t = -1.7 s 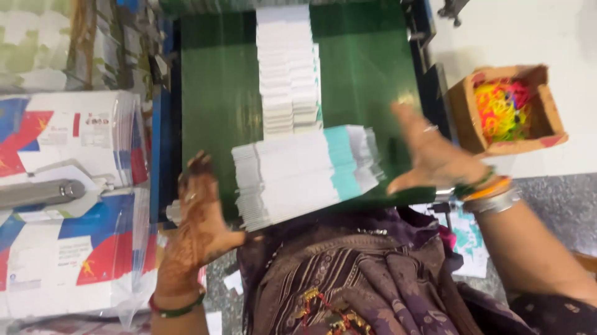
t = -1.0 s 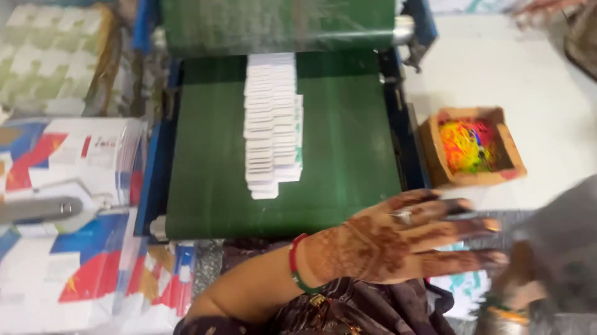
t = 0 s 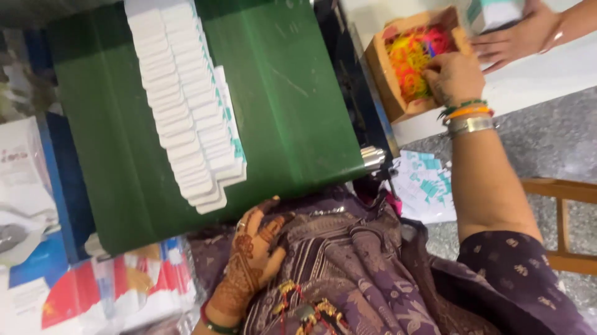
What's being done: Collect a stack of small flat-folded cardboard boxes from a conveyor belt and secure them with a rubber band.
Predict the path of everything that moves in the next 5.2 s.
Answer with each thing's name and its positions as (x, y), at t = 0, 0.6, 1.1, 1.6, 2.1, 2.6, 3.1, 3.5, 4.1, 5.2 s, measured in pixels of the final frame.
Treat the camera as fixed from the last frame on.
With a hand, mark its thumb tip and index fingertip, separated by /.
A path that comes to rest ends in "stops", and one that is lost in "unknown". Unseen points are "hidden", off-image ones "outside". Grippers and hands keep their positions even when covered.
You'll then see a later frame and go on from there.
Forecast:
stack of white and teal flat cartons: (187, 107) (187, 107) (187, 107) (211, 143) (214, 105) (208, 113) (205, 116) (203, 108) (217, 106) (231, 147)
yellow rubber band: (429, 71) (331, 157) (235, 239) hidden hidden hidden hidden hidden hidden hidden
left hand: (282, 248)/(289, 216) (318, 195)/(294, 154) (233, 227)/(222, 217) (196, 189)/(195, 174) (200, 119)/(188, 104) (200, 133)/(187, 116) (199, 136)/(188, 118) (199, 137)/(188, 120) (191, 125)/(202, 106) (188, 132)/(187, 105)
right hand: (425, 74)/(430, 68) (343, 153)/(340, 156) (276, 235)/(283, 255) (257, 149)/(273, 138) (235, 93)/(247, 80) (237, 105)/(243, 90) (238, 111)/(244, 94) (239, 113)/(246, 96) (249, 81)/(231, 93) (233, 114)/(233, 97)

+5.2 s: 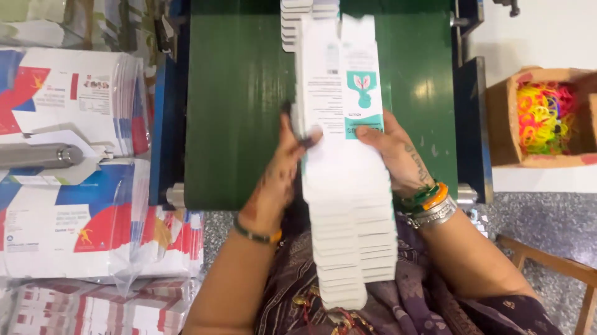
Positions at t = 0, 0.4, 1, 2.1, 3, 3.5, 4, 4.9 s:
stack of white and teal flat cartons: (343, 158) (401, 205) (334, 156) (305, 155) (265, 191) (323, 185) (328, 199) outside
left hand: (322, 135)/(301, 101) (374, 207)/(322, 136) (322, 214)/(266, 115) (324, 141)/(333, 79) (263, 132)/(260, 101) (325, 178)/(320, 101) (307, 227)/(287, 153) (323, 225)/(320, 196)
right hand: (362, 128)/(353, 108) (393, 204)/(380, 170) (375, 160)/(390, 83) (349, 143)/(350, 85) (348, 162)/(336, 96) (370, 178)/(353, 109) (369, 188)/(378, 114) (550, 212)/outside

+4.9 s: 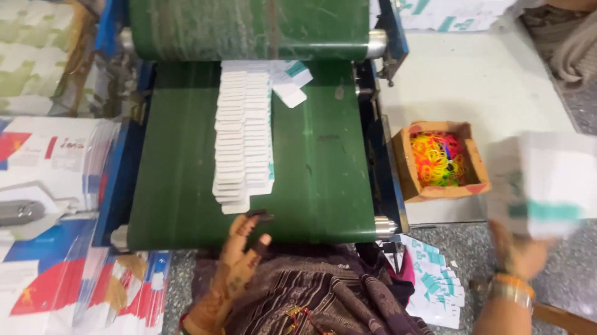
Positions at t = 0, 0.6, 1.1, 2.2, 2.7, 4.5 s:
stack of white and teal flat cartons: (541, 184) (474, 99) stops
stack of white and teal flat cartons: (244, 135) (244, 135) (244, 135) (244, 135) (244, 135) (288, 142)
left hand: (274, 239)/(273, 216) (272, 247)/(272, 223) (346, 179)/(342, 155) (460, 210)/(474, 199) (192, 219)/(172, 205) (266, 104)/(267, 93)
right hand: (491, 225)/(536, 218) (441, 151)/(446, 148) (417, 136)/(419, 131) (580, 254)/(566, 258) (346, 199)/(342, 178) (312, 87)/(282, 98)

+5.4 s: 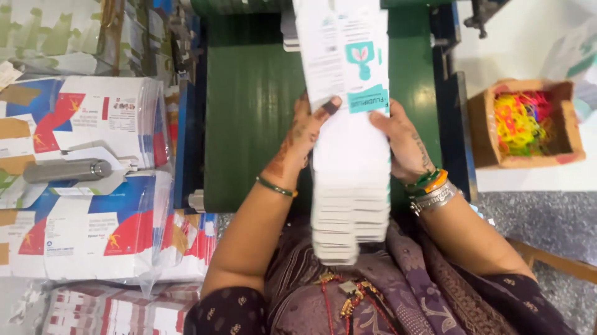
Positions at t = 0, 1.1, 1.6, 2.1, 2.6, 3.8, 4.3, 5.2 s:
stack of white and teal flat cartons: (350, 130) (331, 134) (325, 129) (304, 118) (297, 126) (313, 129) (313, 141) outside
left hand: (339, 110)/(324, 91) (298, 179)/(234, 94) (318, 161)/(305, 98) (309, 133)/(310, 79) (305, 147)/(303, 140) (309, 159)/(305, 94) (317, 202)/(306, 123) (298, 184)/(297, 173)
right hand: (375, 114)/(368, 102) (360, 144)/(336, 93) (376, 110)/(383, 69) (333, 135)/(326, 86) (327, 145)/(316, 90) (382, 146)/(395, 78) (349, 158)/(345, 116) (567, 164)/outside

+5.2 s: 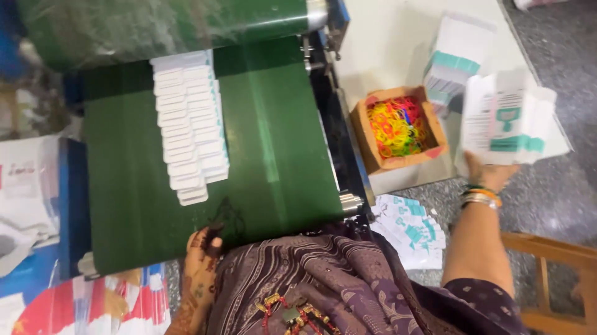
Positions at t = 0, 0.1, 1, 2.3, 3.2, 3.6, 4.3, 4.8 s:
stack of white and teal flat cartons: (506, 119) (501, 108) (474, 114) stops
stack of white and teal flat cartons: (191, 126) (191, 126) (191, 126) (219, 168) (216, 144) (214, 148) (206, 136) (224, 132)
left hand: (216, 238)/(218, 226) (223, 239)/(220, 225) (243, 236)/(240, 220) (221, 203)/(224, 194) (205, 153)/(192, 140) (201, 156)/(191, 144) (185, 152)/(183, 136) (197, 124)/(208, 114)
right hand: (468, 158)/(513, 154) (465, 148)/(507, 143) (422, 114)/(428, 112) (254, 187)/(254, 185) (234, 142)/(244, 124) (231, 149)/(240, 131) (233, 141)/(231, 128) (246, 115)/(237, 111)

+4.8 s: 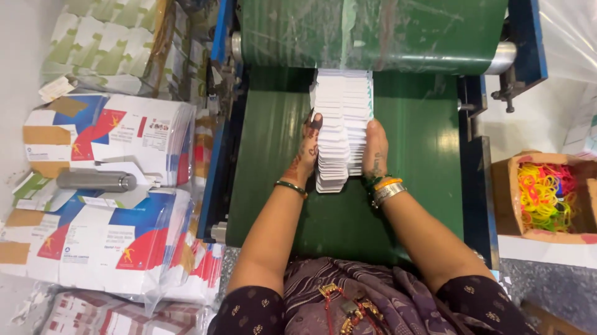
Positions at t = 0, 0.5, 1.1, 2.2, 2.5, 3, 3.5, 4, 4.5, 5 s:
stack of white and teal flat cartons: (342, 130) (343, 125) (345, 153) (358, 184) (367, 219) (381, 167) (340, 168) (339, 170) (327, 168) (321, 169)
left hand: (318, 116)/(326, 109) (311, 116)/(326, 109) (323, 94)/(325, 100) (345, 149)/(332, 129) (351, 211)/(335, 158) (366, 206)/(346, 156) (348, 194)/(349, 136) (344, 195)/(352, 138) (343, 185)/(341, 138) (324, 190)/(323, 180)
right hand: (373, 120)/(359, 114) (373, 121)/(359, 113) (374, 88)/(351, 96) (373, 173)/(369, 147) (379, 214)/(365, 200) (375, 210)/(381, 175) (363, 191)/(356, 149) (383, 168)/(394, 125) (350, 188)/(349, 145) (341, 191)/(334, 144)

